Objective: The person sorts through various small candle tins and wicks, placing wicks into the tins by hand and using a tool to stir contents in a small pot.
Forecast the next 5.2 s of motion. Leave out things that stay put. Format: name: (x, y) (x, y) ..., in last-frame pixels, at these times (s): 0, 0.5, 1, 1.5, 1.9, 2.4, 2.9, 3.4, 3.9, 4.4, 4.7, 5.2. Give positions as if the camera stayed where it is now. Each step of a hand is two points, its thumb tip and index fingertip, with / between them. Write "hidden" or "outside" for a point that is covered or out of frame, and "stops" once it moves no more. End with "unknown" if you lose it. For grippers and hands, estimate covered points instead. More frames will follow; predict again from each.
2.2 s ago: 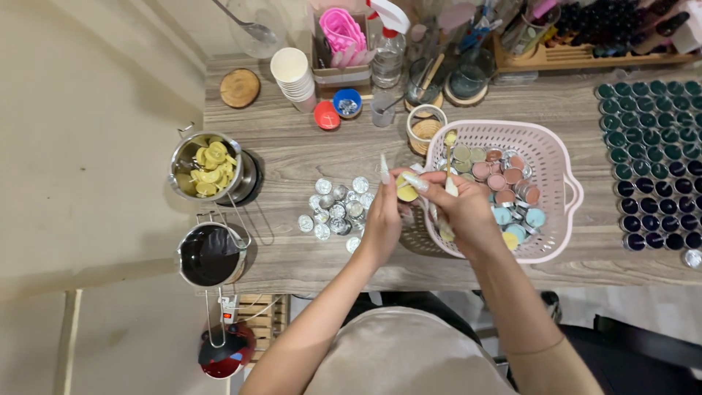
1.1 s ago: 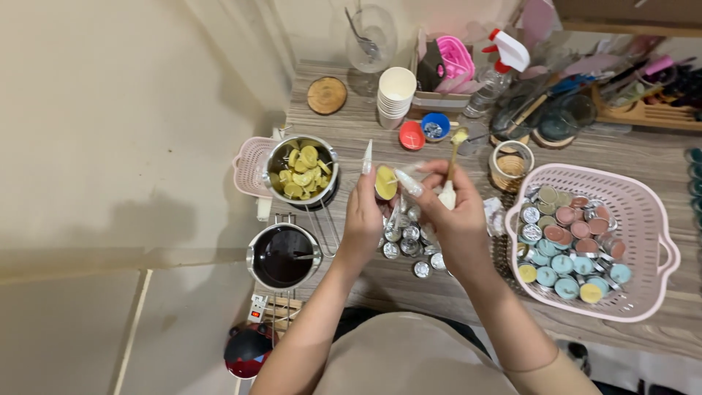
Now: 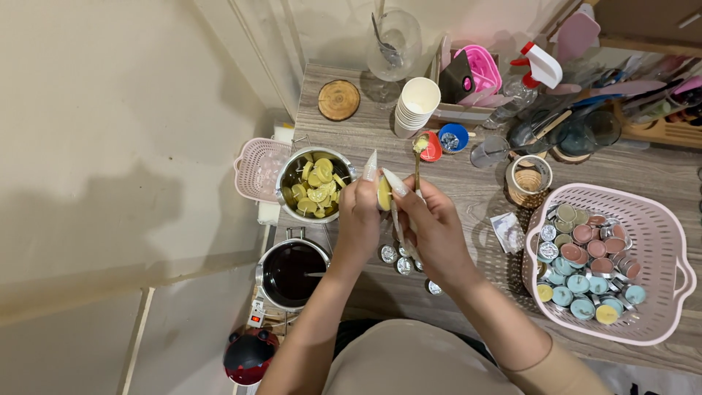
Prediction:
small gold spoon: (418, 173) (386, 179) (366, 174) (354, 186) (359, 186) (367, 180) (365, 186) (374, 185) (375, 185) (383, 177) (379, 178) (377, 171)
yellow tealight in metal tin: (383, 193) (366, 199) (343, 198) (335, 202) (338, 204) (346, 201) (346, 203) (355, 202) (355, 203) (360, 197) stops
left hand: (367, 178)/(387, 192) (349, 186)/(376, 191) (327, 176)/(351, 193) (317, 189)/(343, 194) (322, 185)/(347, 199) (327, 195)/(352, 184) (332, 190)/(357, 198) (345, 191)/(358, 210) (338, 189)/(368, 204) (345, 189)/(365, 211) (341, 188)/(363, 210) (338, 173)/(363, 175)
right hand: (401, 189)/(395, 203) (385, 196)/(382, 209) (360, 193)/(355, 202) (348, 203)/(345, 216) (353, 204)/(350, 216) (364, 194)/(357, 209) (362, 201)/(347, 210) (368, 199)/(360, 214) (369, 201)/(363, 214) (374, 198)/(366, 204) (374, 192)/(368, 201) (374, 189)/(363, 191)

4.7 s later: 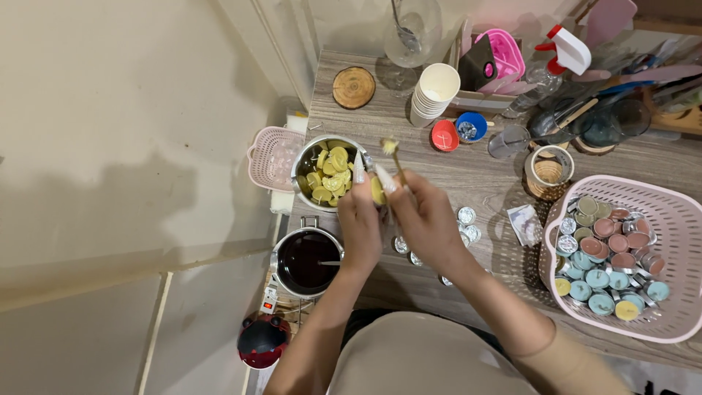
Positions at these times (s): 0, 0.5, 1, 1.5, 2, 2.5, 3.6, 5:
small gold spoon: (399, 170) (398, 163) (392, 169) (397, 159) (396, 151) (370, 187) (378, 196) (368, 200)
yellow tealight in metal tin: (377, 190) (376, 188) (375, 189) (371, 185) (364, 181) (314, 170) (333, 177) (349, 180)
left hand: (360, 182)/(382, 203) (358, 168)/(383, 168) (360, 173)/(372, 185) (357, 169)/(377, 173) (341, 166)/(381, 174) (293, 171)/(309, 145) (324, 180)/(333, 159) (341, 177)/(352, 160)
right hand: (395, 185)/(387, 195) (395, 182)/(382, 184) (386, 187)/(381, 197) (387, 182)/(381, 191) (388, 172)/(382, 186) (387, 206)/(374, 215) (392, 212)/(389, 215) (379, 223)/(386, 221)

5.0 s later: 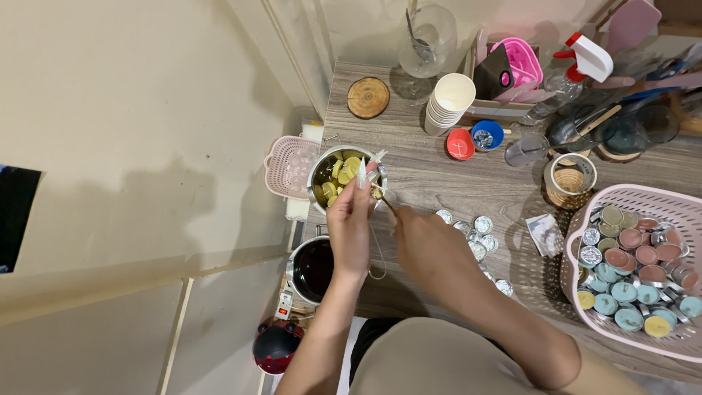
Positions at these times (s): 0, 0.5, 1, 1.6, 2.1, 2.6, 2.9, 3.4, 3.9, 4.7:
small gold spoon: (388, 205) (383, 202) (369, 202) (367, 197) (366, 197) (366, 184) (363, 175) (388, 185) (480, 206) (664, 349)
yellow tealight in metal tin: (371, 184) (365, 180) (357, 180) (349, 186) (339, 185) (339, 186) (329, 177) (316, 193) (396, 258) (488, 266)
left hand: (363, 182)/(374, 165) (354, 175)/(367, 161) (348, 181)/(355, 165) (339, 167)/(353, 178) (329, 163)/(338, 170) (327, 165)/(348, 176) (325, 168)/(322, 161) (296, 170)/(330, 189) (388, 241)/(401, 264) (505, 273)/(486, 261)
right hand: (399, 229)/(406, 227) (394, 223)/(398, 225) (380, 213)/(384, 216) (376, 200)/(371, 220) (379, 202)/(374, 201) (375, 197)/(375, 186) (389, 190)/(363, 172) (395, 211)/(387, 186) (500, 229)/(492, 205) (671, 363)/(664, 340)

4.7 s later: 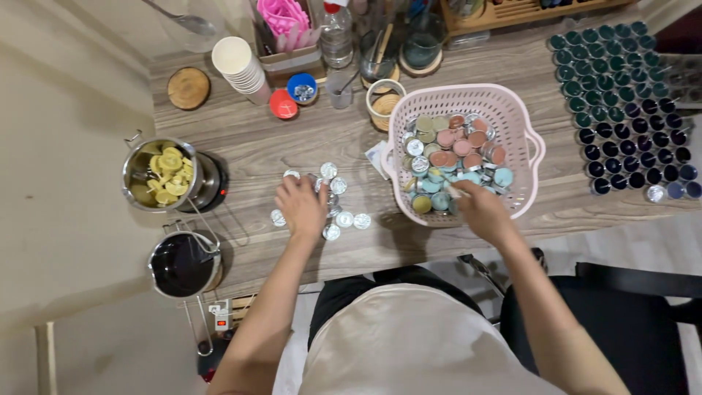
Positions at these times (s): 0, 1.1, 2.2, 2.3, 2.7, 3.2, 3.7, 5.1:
small gold spoon: (452, 191) (466, 163) (409, 183) (379, 183) (273, 198) (165, 143) (161, 132) (119, 124)
yellow tealight in metal tin: hidden hidden (356, 179) (330, 181) (255, 187) (165, 171) (155, 165) (111, 157)
left hand: (325, 186)/(310, 183) (420, 183)/(424, 167) (354, 183)/(352, 171) (318, 184)/(330, 175) (234, 187)/(253, 175) (147, 171)/(175, 154) (121, 162)/(157, 149) (69, 153)/(106, 142)
right hand: (457, 199)/(452, 184) (466, 179)/(469, 176) (410, 199)/(411, 196) (385, 199)/(385, 200) (281, 205)/(287, 214) (168, 175)/(172, 153) (163, 159)/(174, 158) (120, 146)/(126, 160)

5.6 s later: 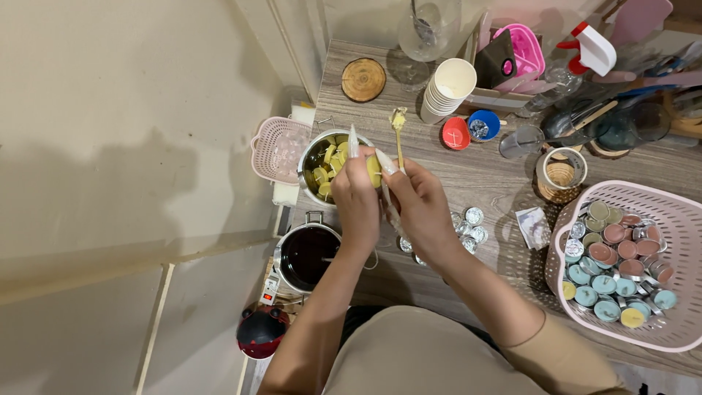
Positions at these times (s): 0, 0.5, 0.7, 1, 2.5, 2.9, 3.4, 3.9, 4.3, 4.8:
small gold spoon: (399, 144) (414, 131) (447, 117) (475, 138) (355, 171) (349, 168) (356, 180) (356, 180) (351, 171) (359, 166)
yellow tealight in metal tin: (373, 171) (346, 174) (314, 175) (311, 179) (338, 161) (334, 168) (335, 167) (340, 171) (331, 165) (325, 161)
left hand: (355, 156)/(375, 156) (311, 152)/(358, 165) (284, 167)/(323, 160) (287, 172)/(313, 162) (323, 158)/(336, 141) (317, 165)/(332, 147) (315, 158)/(339, 146) (328, 155)/(351, 155) (320, 143)/(326, 161) (317, 141)/(327, 149)
right hand: (389, 170)/(375, 179) (410, 153)/(404, 168) (443, 143)/(441, 146) (474, 141)/(479, 132) (363, 189)/(364, 186) (360, 182)/(364, 187) (369, 188)/(364, 191) (362, 182)/(359, 195) (360, 178)/(359, 177) (367, 179)/(370, 167)

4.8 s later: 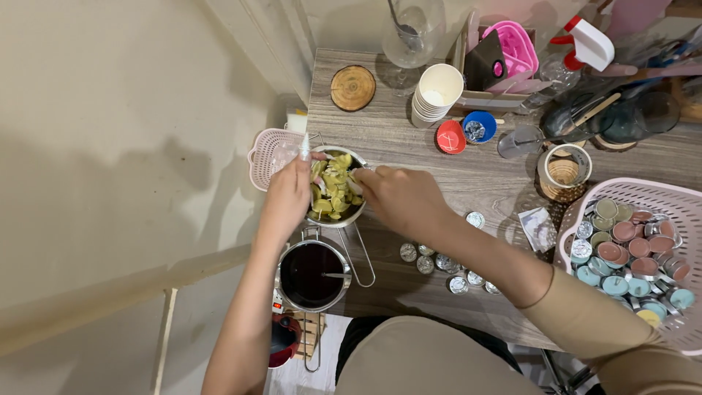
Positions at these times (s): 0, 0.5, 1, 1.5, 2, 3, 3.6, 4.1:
small gold spoon: (349, 176) (339, 169) (389, 190) (642, 263) (637, 312) (584, 286) (648, 307) (483, 231)
yellow tealight in metal tin: (315, 173) (309, 169) (299, 174) (472, 223) hidden hidden hidden hidden
yellow tealight in metal tin: (576, 291) (576, 291) (576, 291) (576, 291) (576, 291) (583, 303) (628, 306) hidden
left hand: (305, 155)/(317, 160) (299, 153)/(311, 163) (274, 156)/(313, 164) (485, 224)/(478, 220) (486, 228)/(481, 208) (547, 273)/(539, 254) (642, 296)/(619, 289) (463, 240)/(466, 242)
right hand: (358, 188)/(360, 176) (367, 188)/(339, 167) (403, 212)/(405, 204) (642, 291)/(643, 282) (623, 320)/(633, 308) (597, 302)/(598, 305) (660, 304)/(639, 308) (480, 249)/(477, 252)

